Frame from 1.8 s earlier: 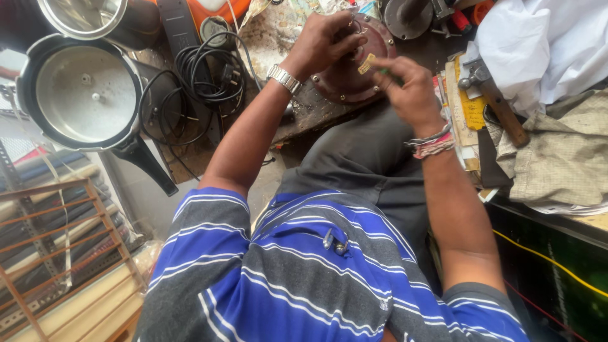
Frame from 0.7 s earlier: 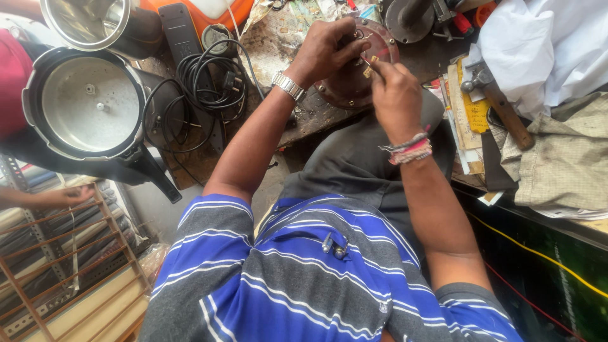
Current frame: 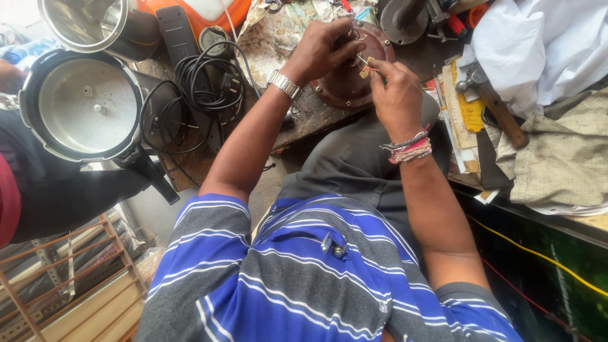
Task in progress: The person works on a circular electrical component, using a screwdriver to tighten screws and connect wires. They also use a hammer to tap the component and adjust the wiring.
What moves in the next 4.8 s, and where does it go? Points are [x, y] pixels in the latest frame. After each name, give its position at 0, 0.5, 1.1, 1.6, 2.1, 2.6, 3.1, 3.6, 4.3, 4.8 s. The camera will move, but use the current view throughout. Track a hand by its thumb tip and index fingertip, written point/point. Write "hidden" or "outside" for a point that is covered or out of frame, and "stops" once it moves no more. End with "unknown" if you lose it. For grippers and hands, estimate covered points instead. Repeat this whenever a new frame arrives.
green-handled screwdriver: [371, 66] [367, 64] [363, 63] [365, 60] [359, 84] [347, 123] [371, 71] [372, 59] [373, 54] [371, 89]
left hand: [362, 44]/[341, 40] [363, 43]/[340, 41] [360, 43]/[347, 40] [358, 47]/[348, 45] [360, 47]/[357, 40] [361, 46]/[356, 37] [364, 46]/[346, 39] [361, 45]/[349, 41] [357, 47]/[352, 45] [357, 55]/[362, 44]
right hand: [371, 70]/[371, 59] [368, 72]/[364, 58] [365, 64]/[360, 53] [373, 63]/[360, 57] [368, 94]/[358, 94] [349, 130]/[341, 121] [370, 77]/[369, 66] [385, 72]/[371, 57] [378, 57]/[360, 49] [377, 78]/[359, 70]

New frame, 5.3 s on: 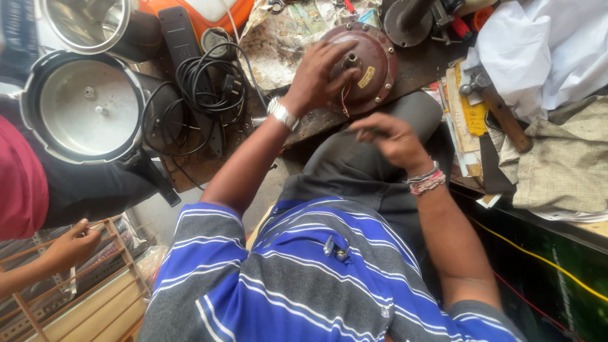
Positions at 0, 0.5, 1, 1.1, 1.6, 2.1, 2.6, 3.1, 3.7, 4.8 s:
maroon round fan motor housing: [355, 68] [357, 74] [357, 74] [357, 74] [360, 75] [372, 105] [369, 71] stops
green-handled screwdriver: [371, 130] [416, 101] [422, 105] [430, 83] [416, 79] [428, 127] [419, 120] [409, 124] [410, 123] [425, 125]
coiled black power cord: [210, 85] [210, 85] [210, 85] [210, 85] [210, 85] [210, 85] [210, 85] [233, 110] [227, 112] [239, 130]
left hand: [358, 74]/[355, 44] [338, 108]/[339, 106] [311, 116]/[316, 124] [315, 120]/[319, 123] [338, 112]/[317, 91] [342, 131]/[327, 104] [281, 69]/[287, 58] [241, 85]/[237, 90] [244, 61]/[241, 67] [272, 71]/[266, 61]
right hand: [370, 140]/[356, 129] [415, 108]/[413, 92] [423, 94]/[422, 90] [417, 81]/[422, 77] [398, 70]/[405, 65] [410, 116]/[417, 108] [408, 101]/[412, 96] [402, 106]/[405, 105] stops

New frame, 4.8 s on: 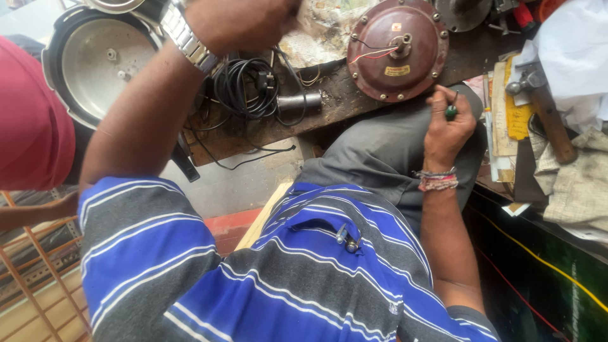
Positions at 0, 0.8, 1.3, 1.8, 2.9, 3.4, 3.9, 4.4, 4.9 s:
green-handled screwdriver: [451, 110] [388, 91] [390, 102] [395, 101] [424, 85] [432, 86] [419, 84] [411, 85] [435, 81]
white plastic connector clamp: hidden [353, 74] [356, 90] [362, 88] [395, 61] [407, 57] [397, 71] [387, 53] [381, 50]
coiled black power cord: [246, 87] [246, 87] hidden hidden outside stops
left hand: [290, 33]/[285, 21] [305, 68]/[297, 43] unknown
right hand: [431, 87]/[433, 85] [359, 87]/[362, 70] [362, 99]/[364, 84] [367, 98]/[371, 84] [399, 79]/[398, 75] [405, 77]/[406, 69] [396, 83]/[401, 64] [388, 80]/[385, 75] [425, 87]/[440, 68]

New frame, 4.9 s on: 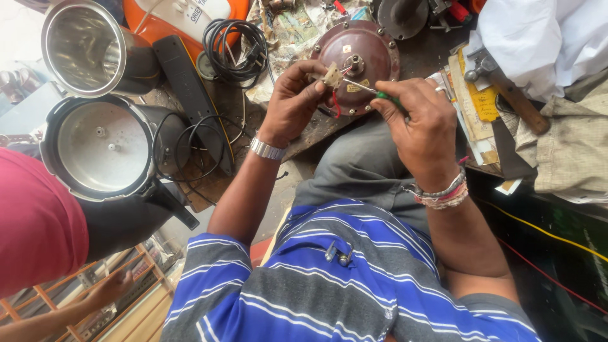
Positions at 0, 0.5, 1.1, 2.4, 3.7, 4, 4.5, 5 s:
green-handled screwdriver: [382, 96] [383, 97] [384, 93] [387, 84] [372, 128] [396, 98] stops
white plastic connector clamp: [333, 77] [337, 76] [342, 73] [346, 74] [331, 79] [333, 79] [345, 81] [348, 80]
left hand: [319, 85]/[324, 72] [324, 85]/[328, 71] [329, 82]/[334, 68] [333, 82]/[339, 70] [325, 89]/[328, 74] [322, 85]/[327, 73] [331, 86]/[337, 74] [334, 86]/[340, 74]
right hand: [375, 103]/[382, 84] [376, 105]/[383, 86] [382, 97]/[387, 83] [379, 93]/[391, 64] [354, 126]/[356, 115] [395, 105]/[402, 94] [387, 98]/[396, 88] [385, 98]/[394, 88]

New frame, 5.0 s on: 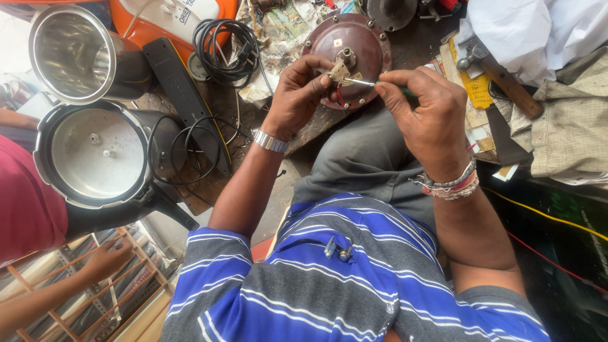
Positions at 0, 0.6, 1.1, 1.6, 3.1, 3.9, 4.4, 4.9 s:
green-handled screwdriver: [382, 85] [386, 80] [429, 97] [377, 70] [363, 55] [392, 59] [379, 87] [372, 83]
white plastic connector clamp: [338, 72] [341, 73] [354, 104] [350, 77] [346, 55] stops
left hand: [325, 79]/[331, 67] [327, 85]/[333, 72] [351, 111]/[346, 97] [349, 85]/[343, 73] [348, 55]/[339, 49] [340, 68]/[341, 43] [343, 64]/[342, 44] [344, 63]/[342, 45]
right hand: [375, 88]/[383, 76] [389, 76]/[395, 72] [441, 84]/[431, 91] [358, 80]/[360, 64] [353, 59]/[354, 46] [374, 62]/[384, 51] [379, 93]/[385, 83] [371, 89]/[377, 78]

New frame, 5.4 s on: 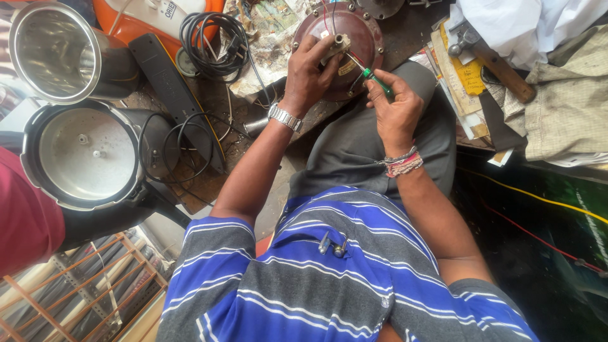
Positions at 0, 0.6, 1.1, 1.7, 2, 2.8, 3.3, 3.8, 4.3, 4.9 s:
green-handled screwdriver: [369, 74] [364, 74] [366, 74] [361, 71] [366, 72] [363, 61] [372, 64] [361, 59] [369, 62] [367, 69]
right hand: [368, 81]/[374, 70] [376, 75]/[367, 78] [376, 78]/[370, 77] [365, 72]/[366, 71] [358, 67]/[368, 63] [359, 60]/[372, 59] [365, 58]/[377, 58] [362, 62]/[371, 57] [363, 62]/[373, 59] [357, 69]/[370, 60]

